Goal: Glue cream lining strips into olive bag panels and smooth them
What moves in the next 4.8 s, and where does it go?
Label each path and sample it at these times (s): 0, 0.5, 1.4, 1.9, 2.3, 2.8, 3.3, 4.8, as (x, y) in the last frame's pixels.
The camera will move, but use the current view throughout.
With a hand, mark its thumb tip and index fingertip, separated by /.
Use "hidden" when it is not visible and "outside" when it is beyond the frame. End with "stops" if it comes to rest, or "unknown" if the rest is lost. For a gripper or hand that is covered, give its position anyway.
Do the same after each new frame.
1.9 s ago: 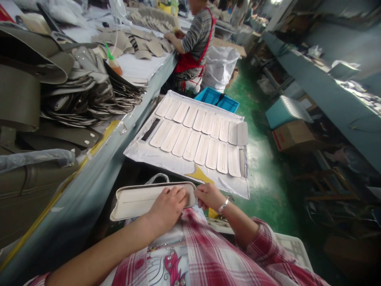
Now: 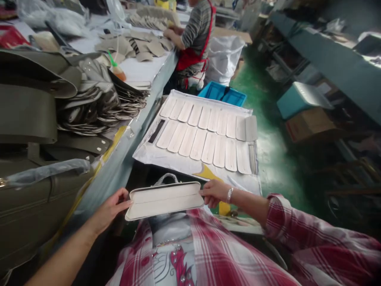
olive bag with cream base lining: (166, 200) (170, 207) (166, 206) (163, 206) (167, 206) (162, 208) (162, 209) (164, 199)
left hand: (131, 201)/(125, 203) (184, 193)/(194, 191) (158, 196)/(169, 190) (139, 201)/(153, 191) (137, 205)/(148, 191) (187, 226)/(185, 217) (188, 215)/(186, 218) (172, 207)/(171, 211)
right hand: (196, 194)/(204, 199) (199, 190)/(195, 188) (185, 191)/(177, 188) (154, 194)/(150, 196) (156, 193)/(151, 191) (206, 213)/(212, 220) (200, 214)/(208, 220) (176, 205)/(173, 219)

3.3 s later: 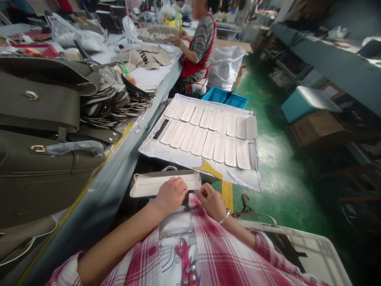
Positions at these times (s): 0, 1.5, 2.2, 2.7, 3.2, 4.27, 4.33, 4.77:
olive bag with cream base lining: (164, 184) (165, 177) (164, 178) (159, 176) (162, 179) (172, 180) (170, 181) (168, 182)
yellow forked smoothing tool: (210, 169) (210, 169) (210, 169) (210, 169) (210, 169) (208, 167) (205, 167) (206, 158)
left hand: (186, 189)/(184, 193) (172, 183)/(171, 187) (147, 186)/(144, 188) (134, 186)/(133, 189) (133, 189)/(132, 183) (149, 192)/(152, 176) (151, 192)/(153, 176) (149, 193)/(149, 174)
right hand: (197, 190)/(204, 196) (176, 183)/(173, 195) (161, 183)/(157, 197) unknown

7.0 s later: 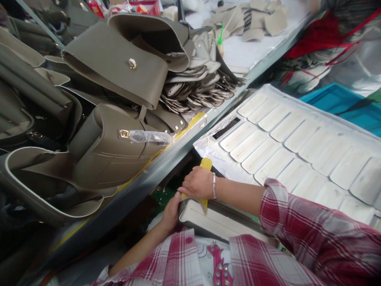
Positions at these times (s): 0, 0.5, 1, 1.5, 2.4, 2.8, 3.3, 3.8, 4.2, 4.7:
olive bag with cream base lining: (223, 224) (224, 223) (223, 226) (229, 232) (219, 227) (219, 226) (221, 229) (230, 234) (224, 230) (227, 224)
yellow forked smoothing tool: (204, 184) (210, 195) (287, 237) (282, 246) (295, 246) (290, 249) (293, 252) outside outside (293, 285)
left hand: (185, 205)/(183, 196) (187, 196)/(190, 192) (194, 196)/(200, 195) (275, 233)/(271, 231) (267, 223)/(251, 228) (266, 224)/(254, 228) (275, 228)/(262, 225) (290, 254)/(273, 237) (258, 267)/(283, 236) (250, 254)/(278, 231)
right hand: (179, 189)/(189, 188) (188, 191)/(196, 193) (279, 210)/(276, 227) (284, 223)/(278, 235) (267, 218)/(270, 227) (268, 220)/(270, 229) (273, 223)/(274, 234) outside outside (275, 267)/(273, 261)

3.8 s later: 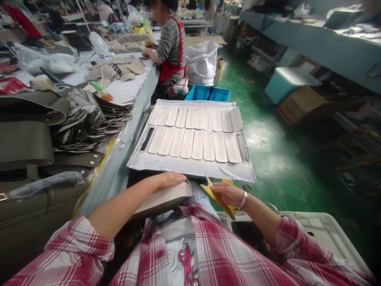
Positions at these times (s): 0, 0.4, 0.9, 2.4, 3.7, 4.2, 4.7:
olive bag with cream base lining: (160, 199) (153, 200) (153, 195) (151, 195) (150, 200) (150, 198) (144, 202)
yellow forked smoothing tool: (218, 196) (209, 202) (204, 196) (195, 193) (191, 166) (191, 163) (158, 202)
left hand: (187, 180)/(187, 180) (184, 203)/(186, 174) (178, 200)/(183, 174) (183, 201)/(180, 169) (185, 199)/(182, 178) (186, 198)/(183, 178) (100, 207)/(109, 200)
right hand: (208, 185)/(211, 192) (200, 197)/(200, 196) (196, 195)/(197, 194) (185, 190)/(187, 191) (184, 163)/(185, 164) (183, 161)/(186, 162) (150, 189)/(150, 202)

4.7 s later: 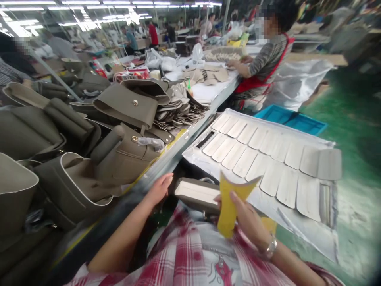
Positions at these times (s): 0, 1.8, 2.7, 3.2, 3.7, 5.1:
olive bag with cream base lining: (202, 195) (213, 199) (211, 196) (210, 194) (210, 196) (210, 192)
yellow forked smoothing tool: (231, 205) (194, 215) hidden hidden (190, 164) hidden
left hand: (173, 178)/(176, 175) (176, 178)/(183, 179) (178, 185)/(180, 177) (177, 183)/(180, 176) (181, 181)/(185, 180) (164, 190)/(166, 181)
right hand: (231, 190)/(218, 199) (189, 209)/(185, 215) unknown

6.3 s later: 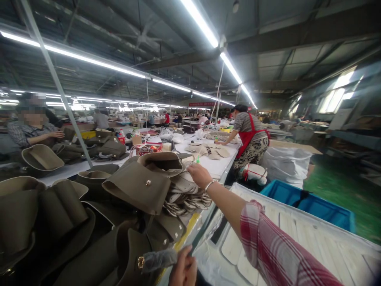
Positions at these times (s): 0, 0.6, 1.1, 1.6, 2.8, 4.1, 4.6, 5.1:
olive base panel with metal studs: (182, 166) (188, 175) (260, 273) outside outside outside outside outside
left hand: (192, 259)/(190, 248) (198, 198)/(190, 185) outside/(231, 270) outside outside outside outside outside
right hand: (190, 173)/(189, 174) (205, 170)/(202, 171) outside unknown

